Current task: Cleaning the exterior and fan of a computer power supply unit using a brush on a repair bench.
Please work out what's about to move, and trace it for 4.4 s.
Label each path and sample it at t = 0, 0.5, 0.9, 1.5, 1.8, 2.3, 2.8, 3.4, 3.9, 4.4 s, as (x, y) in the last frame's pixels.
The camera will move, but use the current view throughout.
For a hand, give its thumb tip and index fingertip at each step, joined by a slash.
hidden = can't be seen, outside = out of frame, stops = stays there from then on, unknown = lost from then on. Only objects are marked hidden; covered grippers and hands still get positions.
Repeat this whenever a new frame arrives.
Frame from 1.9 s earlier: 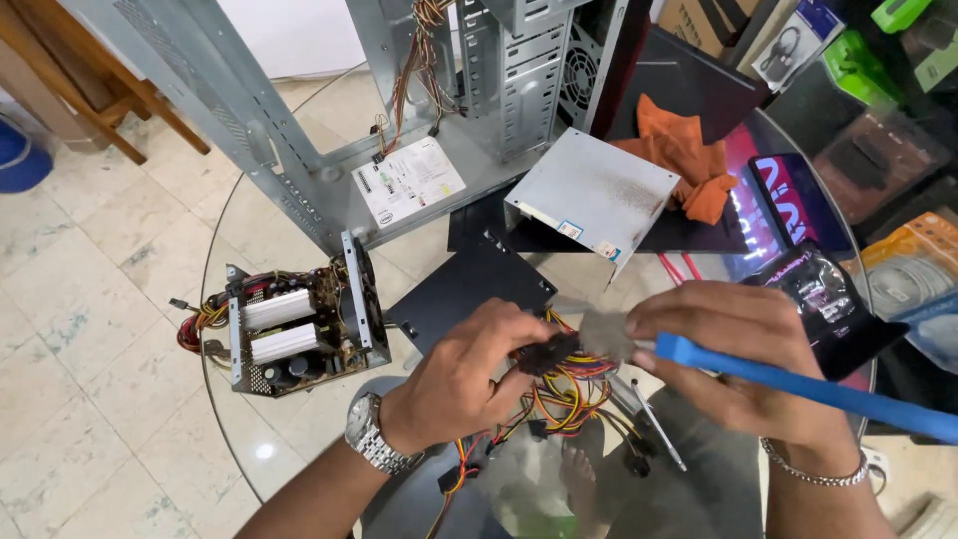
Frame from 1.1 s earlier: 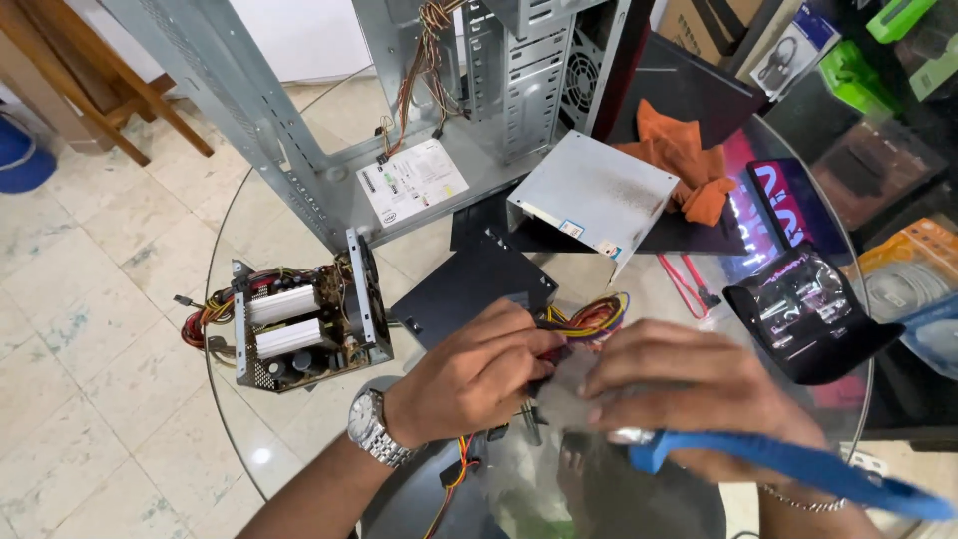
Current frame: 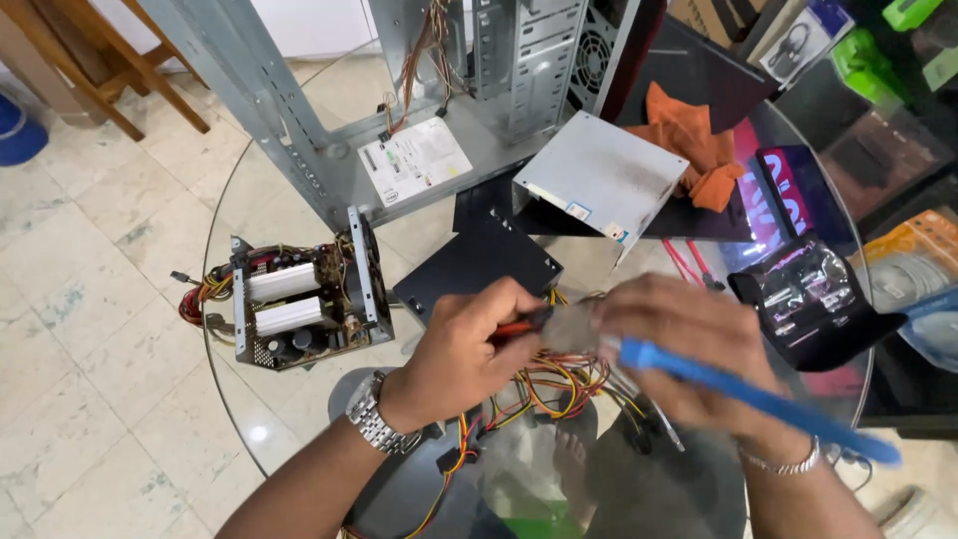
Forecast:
blue-handled paint brush: (707, 380) (701, 411) (695, 354) (736, 404) (726, 403) (719, 387) (746, 374) (729, 335) (730, 342) (744, 346)
power supply cable bundle with black connectors: (554, 374) (551, 381) (561, 373) (537, 373) (535, 389) (526, 400) (547, 391) (561, 387) (557, 368) (562, 368)
left hand: (547, 340)/(534, 327) (544, 334)/(533, 321) (546, 336)/(514, 351) (544, 324)/(542, 304) (539, 319)/(513, 330) (553, 369)/(573, 369) (562, 366)/(579, 361) (564, 356)/(551, 354) (552, 338)/(541, 349) (564, 355)/(546, 362)
right hand: (607, 362)/(604, 347) (598, 369)/(599, 349) (614, 306)/(619, 308) (612, 364)/(622, 335) (613, 366)/(619, 347) (622, 407)/(614, 378) (630, 393)/(622, 372) (615, 326)/(631, 294) (629, 344)/(628, 314) (637, 332)/(643, 314)

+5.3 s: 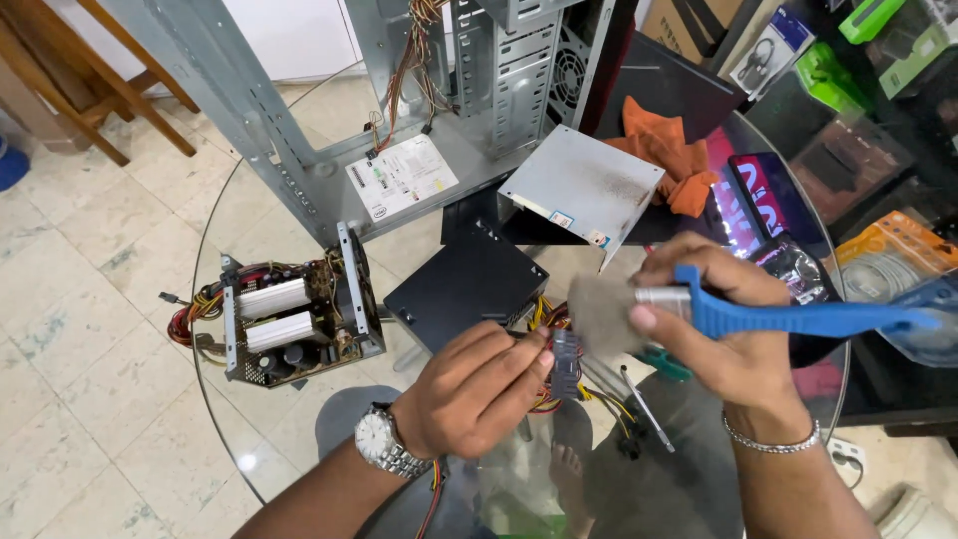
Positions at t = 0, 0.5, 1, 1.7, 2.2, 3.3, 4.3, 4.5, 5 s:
blue-handled paint brush: (744, 317) (732, 328) (732, 315) (734, 350) (709, 359) (679, 523) (665, 509) outside (648, 523)
power supply cable bundle with black connectors: (557, 371) (551, 380) (564, 380) (542, 434) (522, 419) outside (547, 492) (532, 499) (542, 486)
left hand: (548, 366)/(545, 361) (538, 360)/(531, 356) (557, 378)/(541, 368) (423, 493)/(400, 465) outside outside/(302, 533) (368, 309)/(391, 325) (360, 288)/(373, 303) (321, 335)/(333, 328)
right hand: (628, 324)/(638, 305) (623, 329)/(642, 313) (627, 290)/(651, 277) (624, 316)/(645, 304) (599, 330)/(618, 321) outside (576, 442)/(589, 453) (566, 496)/(572, 507) (534, 505)/(573, 472)

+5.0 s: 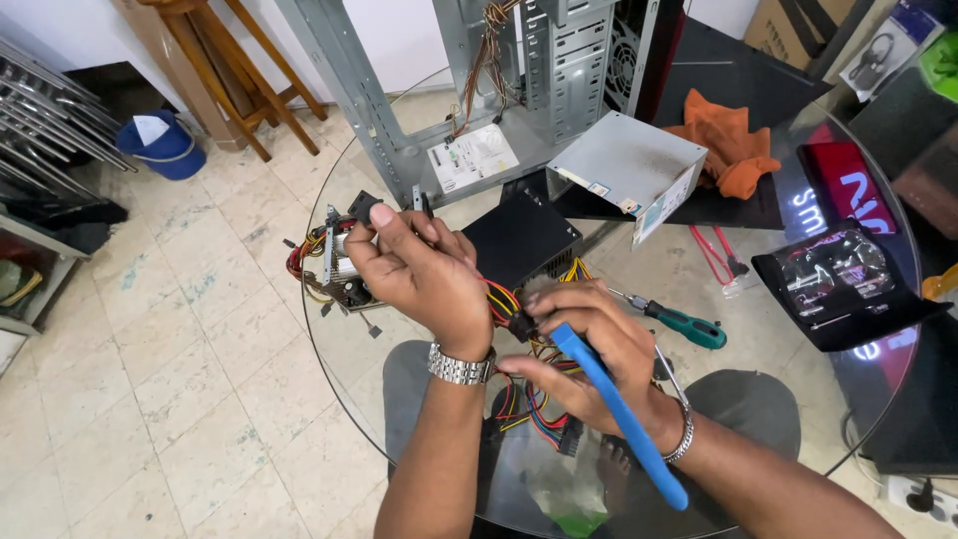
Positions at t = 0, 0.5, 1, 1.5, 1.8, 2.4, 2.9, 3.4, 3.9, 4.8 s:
blue-handled paint brush: (597, 377) (621, 345) (635, 330) (661, 305) (669, 255) (666, 268) (651, 289) (682, 258) (684, 259) (657, 292)
power supply cable bundle with black connectors: (524, 352) (530, 364) (539, 352) (548, 324) (543, 330) (540, 348) (547, 345) stops
left hand: (378, 218)/(387, 219) (389, 221)/(380, 211) (466, 218)/(470, 196) (560, 284)/(574, 241) (528, 276)/(523, 278) (531, 282)/(543, 275) (531, 286)/(541, 281) (528, 311)/(542, 303) (520, 292)/(531, 279) (523, 281)/(533, 269)
right hand: (511, 354)/(543, 333) (533, 311)/(552, 314) (547, 287)/(568, 293) (557, 270)/(580, 269) (602, 240)/(592, 246) (602, 286)/(602, 242) (583, 287)/(592, 265) (600, 283)/(600, 259) (605, 284)/(598, 261) (585, 284)/(591, 261)

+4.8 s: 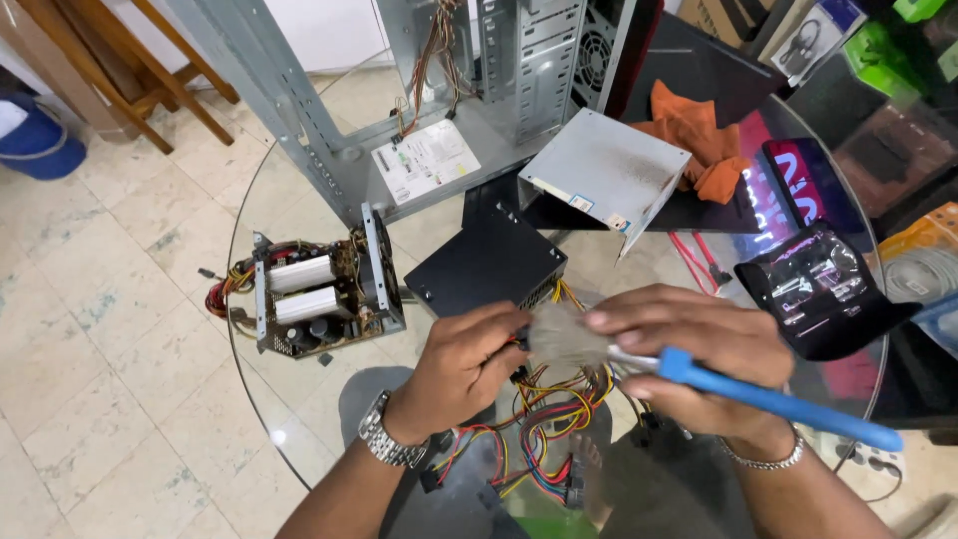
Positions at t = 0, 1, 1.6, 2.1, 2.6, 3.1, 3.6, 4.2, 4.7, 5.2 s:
blue-handled paint brush: (716, 383) (672, 362) (611, 385) (650, 381) (739, 409) (736, 385) (727, 341) (732, 390) (702, 369) (550, 438)
power supply cable bundle with black connectors: (551, 404) (540, 401) (507, 403) (532, 409) (542, 417) (551, 415) (556, 412) (541, 412) (546, 416) (510, 412)
left hand: (524, 343)/(532, 324) (494, 326)/(498, 318) (452, 311)/(452, 246) (491, 356)/(531, 332) (518, 344)/(533, 332) (532, 344)/(528, 354) (543, 353)/(538, 350) (524, 351)/(531, 342) (509, 347)/(513, 333) (447, 336)/(455, 321)
right hand: (620, 369)/(620, 334) (577, 332)/(572, 339) (519, 371)/(540, 373) (555, 366)/(556, 352) (596, 388)/(594, 352) (595, 357)/(601, 334) (606, 359)/(609, 343) (606, 391)/(601, 365) (591, 369)/(576, 357) (558, 399)/(552, 405)

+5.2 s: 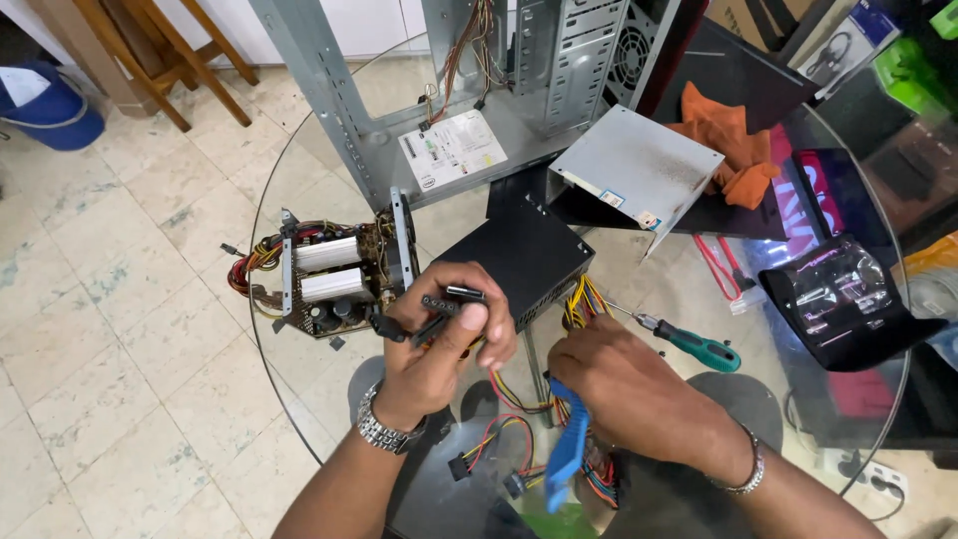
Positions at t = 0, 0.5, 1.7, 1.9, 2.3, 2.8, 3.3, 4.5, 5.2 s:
blue-handled paint brush: (572, 427) (651, 392) (777, 354) (807, 355) (710, 336) outside (635, 517) (816, 364) (756, 355)
power supply cable bundle with black connectors: (539, 397) (551, 399) (578, 389) (592, 384) (591, 387) (567, 377) (535, 421) (588, 395) (584, 407)
left hand: (488, 315)/(495, 301) (582, 373)/(571, 315) (576, 387)/(596, 366) (577, 386)/(598, 367) (569, 373)/(579, 355) (539, 323)/(542, 271) (555, 358)/(567, 348) (586, 376)/(590, 354) (590, 394)/(592, 381)
right hand: (580, 389)/(575, 394) (567, 360)/(577, 355) (679, 388)/(666, 364) (673, 381)/(662, 359) (629, 328)/(640, 343) (479, 501)/(507, 476) (545, 445)/(564, 434) (677, 357)/(676, 324) (653, 361)/(662, 352)

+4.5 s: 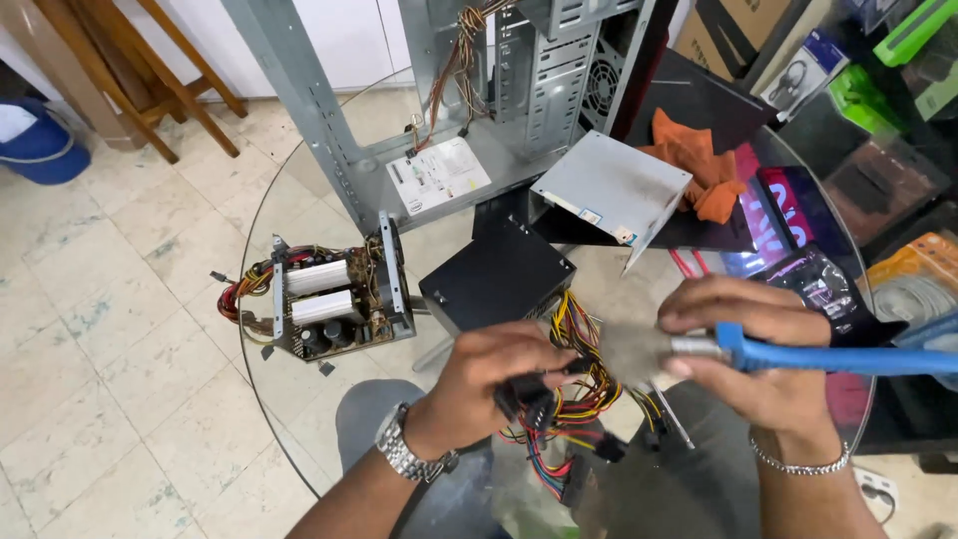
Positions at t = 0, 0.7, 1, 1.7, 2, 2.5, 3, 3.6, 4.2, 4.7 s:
blue-handled paint brush: (778, 356) (725, 352) (718, 374) (644, 366) (655, 359) (707, 360) (778, 353) (722, 358) (593, 418) (674, 354)
power supply cable bundle with black connectors: (572, 397) (569, 409) (556, 389) (558, 389) (560, 392) (560, 401) (571, 389) (565, 393) (542, 381) (569, 388)
left hand: (569, 379)/(573, 358) (574, 396)/(575, 383) (533, 322)/(512, 321) (590, 389)/(559, 305) (580, 364)/(571, 341) (562, 367)/(567, 343) (571, 406)/(580, 384) (563, 407)/(577, 384) (515, 313)/(498, 315) (568, 393)/(578, 321)
right hand: (653, 356)/(651, 325) (631, 362)/(640, 353) (641, 361)/(620, 325) (586, 364)/(582, 345) (603, 348)/(584, 337) (634, 374)/(655, 304) (729, 379)/(708, 335) (675, 362)/(668, 348) (565, 425)/(585, 415) (632, 409)/(637, 365)

